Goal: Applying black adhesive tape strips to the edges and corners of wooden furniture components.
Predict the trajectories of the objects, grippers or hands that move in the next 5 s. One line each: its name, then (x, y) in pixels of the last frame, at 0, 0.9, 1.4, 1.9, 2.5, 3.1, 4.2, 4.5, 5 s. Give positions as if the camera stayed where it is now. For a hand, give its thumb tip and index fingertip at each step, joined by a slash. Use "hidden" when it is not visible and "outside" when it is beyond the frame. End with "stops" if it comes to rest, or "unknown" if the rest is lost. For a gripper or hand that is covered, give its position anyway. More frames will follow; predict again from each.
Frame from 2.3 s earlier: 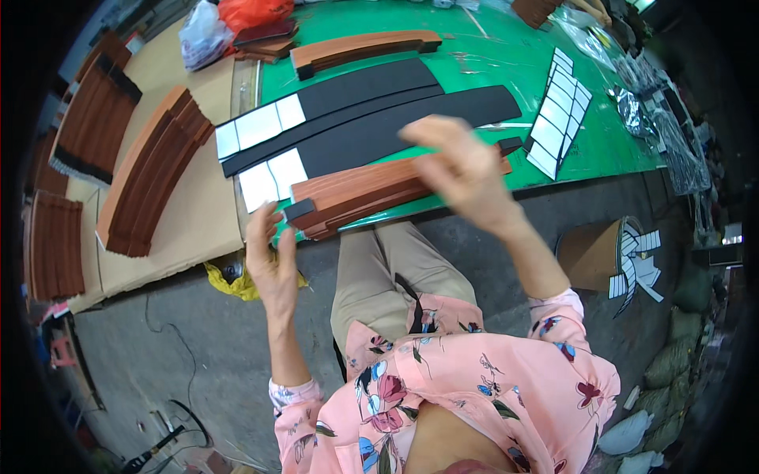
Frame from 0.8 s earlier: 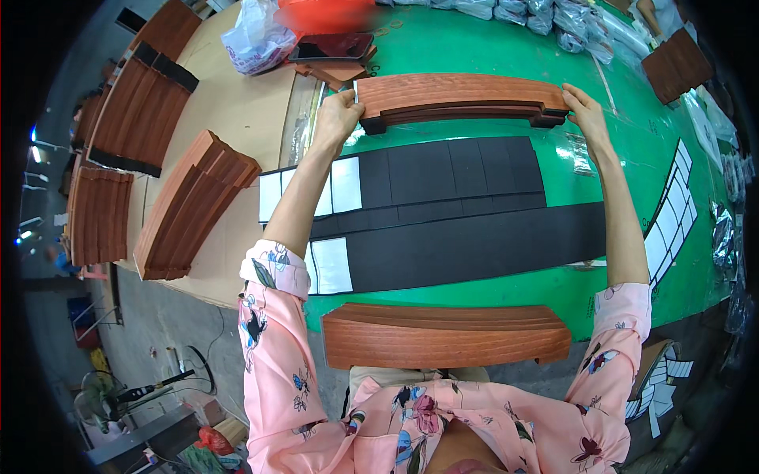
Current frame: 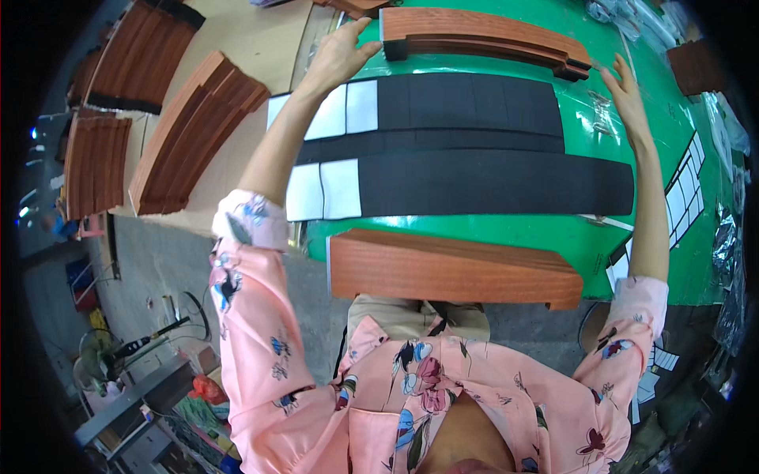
black adhesive pad: hidden hidden hidden hidden (386, 107) (392, 91) (392, 100) (460, 161) (573, 341)
left hand: (375, 46)/(362, 23) (331, 293)/(313, 267) (333, 289)/(315, 268) (333, 280)/(318, 256) (356, 160)/(360, 142) (378, 141)/(372, 116) (380, 139)/(374, 114) (330, 157)/(325, 126) (329, 310)/(319, 298)
right hand: (605, 68)/(610, 59) (590, 298)/(610, 269) (593, 280)/(602, 259) (596, 280)/(602, 258) (462, 147)/(456, 138) (422, 130)/(383, 120) (408, 97)/(420, 69) (467, 157)/(470, 103) (584, 319)/(602, 280)

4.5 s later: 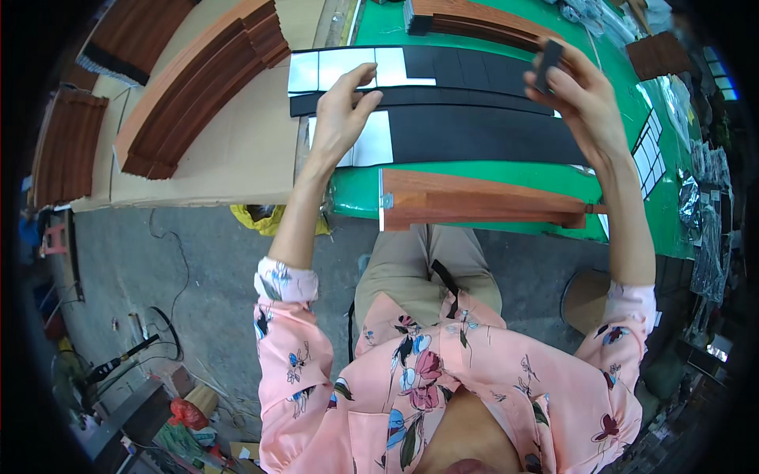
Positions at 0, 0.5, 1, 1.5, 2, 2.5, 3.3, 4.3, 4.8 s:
black adhesive pad: (548, 66) (627, 186) (580, 188) (515, 139) (408, 119) (405, 120) (405, 121) (400, 121) (475, 74)
black adhesive pad: hidden hidden hidden hidden hidden (408, 153) (406, 159) (402, 147) (307, 120)
left hand: (373, 98)/(369, 71) (408, 222)/(409, 198) (377, 136)/(380, 120) (382, 153)/(379, 146) (388, 146)/(383, 137) (406, 149)/(401, 133) (397, 168)/(402, 154) (383, 147)/(384, 138) (332, 186)/(315, 148)
right hand: (541, 72)/(527, 48) (621, 197)/(623, 167) (571, 201)/(570, 179) (515, 152)/(506, 131) (411, 128)/(401, 124) (413, 126)/(403, 121) (413, 128)/(403, 121) (409, 126)/(401, 119) (483, 89)/(472, 73)

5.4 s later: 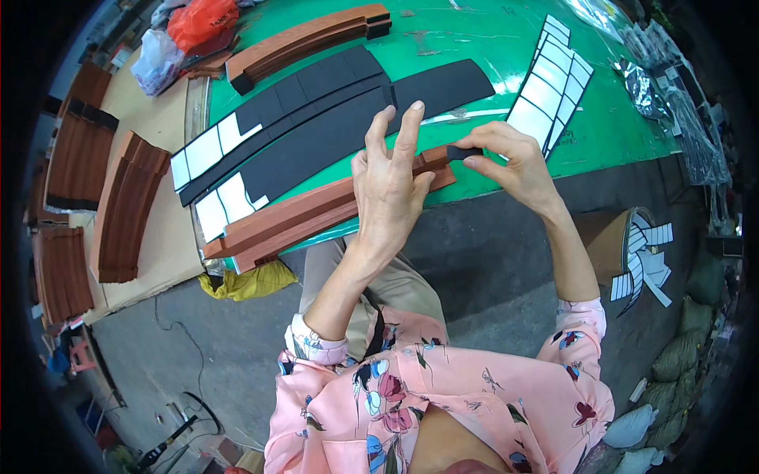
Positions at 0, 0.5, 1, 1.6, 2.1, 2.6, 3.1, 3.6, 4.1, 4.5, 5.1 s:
curved wooden piece: (338, 207) (337, 207) (338, 206) (337, 207) (333, 207) (328, 205) (313, 204) (313, 204) (313, 204) (313, 204) (323, 206)
black adhesive pad: (464, 152) (441, 156) (434, 158) (432, 158) (439, 153) stops
black adhesive pad: (390, 96) (396, 99) (400, 100) (400, 102) (403, 109) (403, 109) (401, 118) (362, 177) (257, 246) (246, 223) (242, 241)
left hand: (415, 173)/(410, 108) (414, 169)/(402, 102) (414, 169)/(397, 101) (413, 170)/(396, 102) (415, 168)/(391, 98) (418, 152)/(376, 92) (397, 163)/(346, 105) (353, 243)/(280, 192) (243, 293)/(191, 276) (224, 256)/(182, 234) (237, 257)/(193, 228)
right hand: (470, 163)/(464, 142) (456, 164)/(448, 147) (449, 162)/(443, 149) (446, 162)/(441, 148) (462, 155)/(451, 131) (451, 155)/(445, 142) (464, 143)/(466, 125) (365, 203)/(356, 176) (258, 259)/(238, 245) (245, 234)/(232, 218) (246, 248)/(229, 239)

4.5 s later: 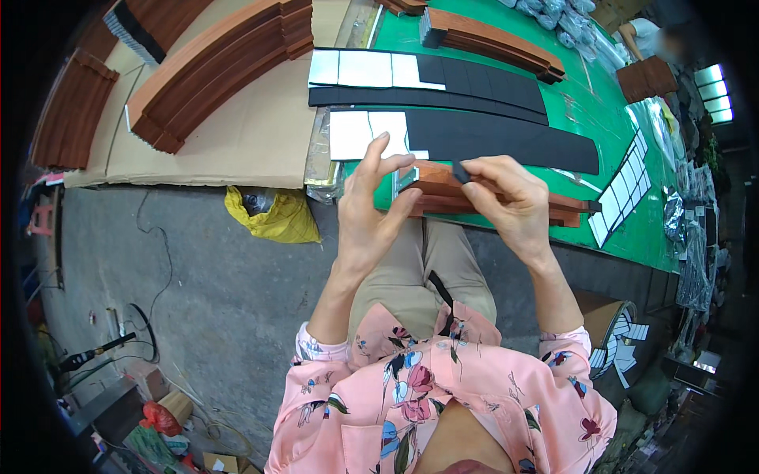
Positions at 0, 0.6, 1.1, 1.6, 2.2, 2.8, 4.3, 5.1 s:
curved wooden piece: (492, 190) (503, 196) (503, 196) (503, 197) (502, 196) (511, 198) (492, 36) (498, 34)
curved wooden piece: hidden hidden hidden hidden hidden hidden (474, 225) (488, 195)
black adhesive pad: (461, 173) (436, 185) (433, 187) (430, 188) (426, 181) (405, 181) hidden hidden
left hand: (406, 189)/(376, 134) (422, 199)/(377, 136) unknown
right hand: (472, 184)/(470, 163) (453, 196)/(450, 178) unknown

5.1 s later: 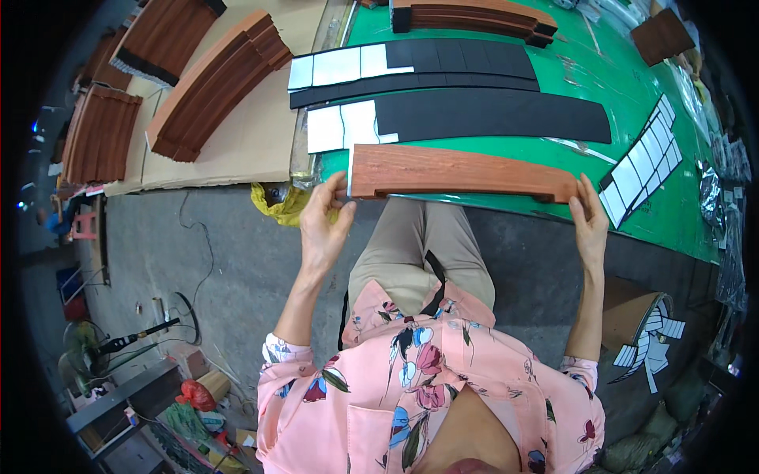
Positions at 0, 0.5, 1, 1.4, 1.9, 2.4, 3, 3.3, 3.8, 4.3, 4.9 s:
black adhesive pad: (400, 53) (400, 53) (400, 53) (400, 53) (396, 56) (402, 51) (565, 101) (597, 166) (581, 175) (570, 175) (567, 174)
black adhesive pad: hidden hidden (386, 121) (386, 121) (389, 125) (391, 119) (349, 134) hidden hidden hidden hidden
left hand: (349, 205)/(342, 175) (341, 183)/(338, 161) (324, 110)/(326, 95) (370, 104)/(375, 92) (387, 141)/(388, 125) (381, 133)/(387, 125) (353, 133)/(371, 104) (536, 247)/(544, 206) (559, 218)/(557, 184) (557, 215)/(555, 185) unknown
right hand: (574, 198)/(582, 178) (582, 171)/(583, 160) (573, 87)/(573, 74) (413, 69)/(411, 62) (412, 70)/(412, 68) (419, 46)/(416, 50) (569, 111)/(556, 100) (594, 179)/(594, 160) (584, 187)/(587, 169) (580, 185)/(577, 170) (578, 185)/(577, 170)

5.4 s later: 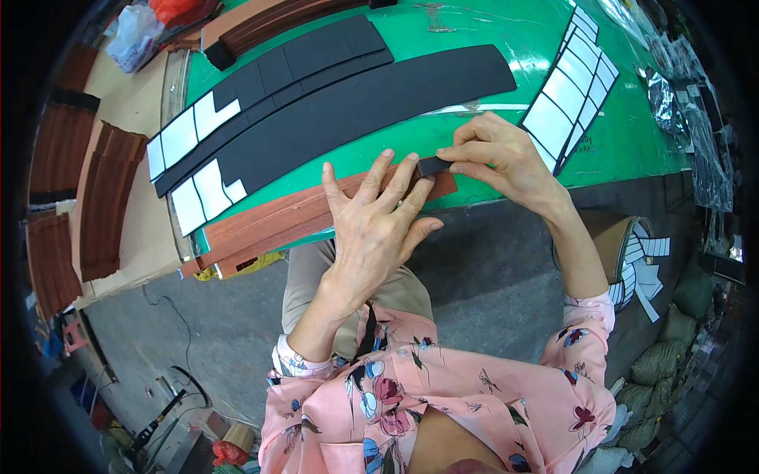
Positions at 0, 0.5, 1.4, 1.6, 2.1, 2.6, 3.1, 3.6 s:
curved wooden piece: (318, 222) (313, 212) (312, 218) (313, 218) (313, 219) (313, 215) (296, 237) (296, 237)
black adhesive pad: (433, 166) (435, 155) (420, 165) (420, 165) (437, 158) (439, 155) (444, 182) hidden
black adhesive pad: hidden hidden hidden hidden hidden hidden (386, 206) (318, 238)
left hand: (435, 222)/(427, 183) (423, 214)/(427, 182) (422, 210)/(422, 181) (422, 209)/(422, 180) (421, 209)/(422, 185) (420, 210)/(423, 191) (382, 208)/(390, 168) (308, 236)/(293, 193)
right hand: (456, 171)/(446, 153) (462, 169)/(454, 138) (432, 169)/(423, 152) (432, 168)/(423, 151) (437, 181)/(423, 154) (472, 173)/(455, 149) (477, 198)/(482, 160) (331, 249)/(321, 237)

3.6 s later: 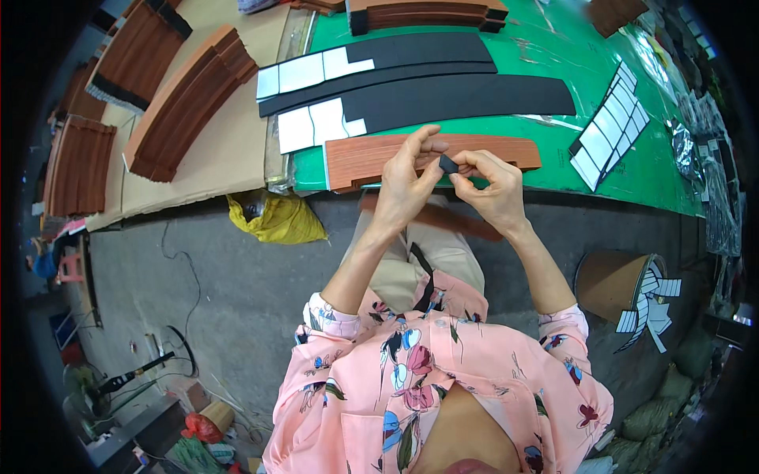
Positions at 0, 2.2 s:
curved wooden piece: (436, 219) (432, 145)
black adhesive pad: (448, 165) (570, 156)
left hand: (436, 164)/(435, 127) (480, 147)/(489, 142)
right hand: (457, 176)/(457, 160) (561, 169)/(569, 145)

